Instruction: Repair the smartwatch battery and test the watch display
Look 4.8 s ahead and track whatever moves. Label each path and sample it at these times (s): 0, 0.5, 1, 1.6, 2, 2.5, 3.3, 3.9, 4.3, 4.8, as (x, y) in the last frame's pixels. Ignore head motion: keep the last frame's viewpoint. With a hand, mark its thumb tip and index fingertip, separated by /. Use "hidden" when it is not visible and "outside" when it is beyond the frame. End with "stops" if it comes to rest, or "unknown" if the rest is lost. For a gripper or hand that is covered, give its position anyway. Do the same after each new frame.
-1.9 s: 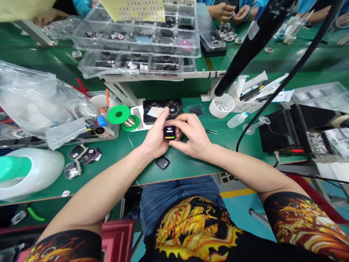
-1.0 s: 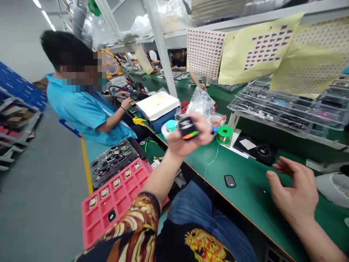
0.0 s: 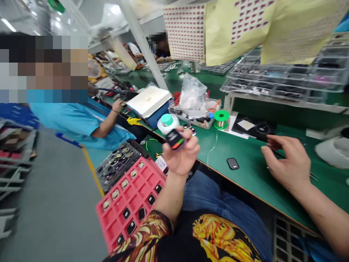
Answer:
smartwatch with lit display: (175, 140) (166, 143) (151, 150) (228, 146) (232, 151) (229, 150) (230, 152) stops
right hand: (260, 146)/(263, 136) (261, 145)/(262, 137) (260, 145)/(259, 139) (237, 166)/(236, 155) (234, 172)/(232, 160) (233, 176)/(232, 165) (238, 171)/(236, 162) (242, 166)/(245, 149) (247, 172)/(241, 154) (246, 170)/(243, 153)

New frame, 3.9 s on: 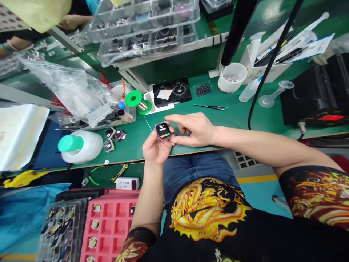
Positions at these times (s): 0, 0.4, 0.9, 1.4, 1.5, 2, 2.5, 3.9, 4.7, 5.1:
right hand: (172, 140)/(166, 121) (174, 145)/(165, 129) (173, 144)/(167, 127) (173, 142)/(170, 130) (173, 142)/(174, 131) (173, 143)/(166, 129) stops

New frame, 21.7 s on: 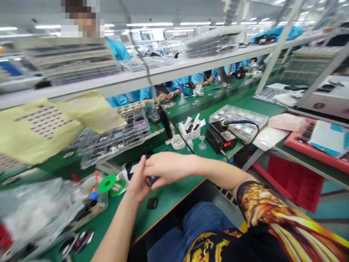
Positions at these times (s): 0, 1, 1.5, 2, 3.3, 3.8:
smartwatch with lit display: (151, 179) (137, 173) (141, 172) (139, 174) stops
left hand: (146, 160)/(154, 164) (121, 163)/(140, 159) (130, 164)/(145, 161) (127, 165)/(143, 161) stops
right hand: (148, 188)/(146, 181) (146, 158)/(143, 155) (143, 171)/(140, 166) (142, 177)/(139, 171) (142, 182)/(134, 168) (143, 187)/(134, 174)

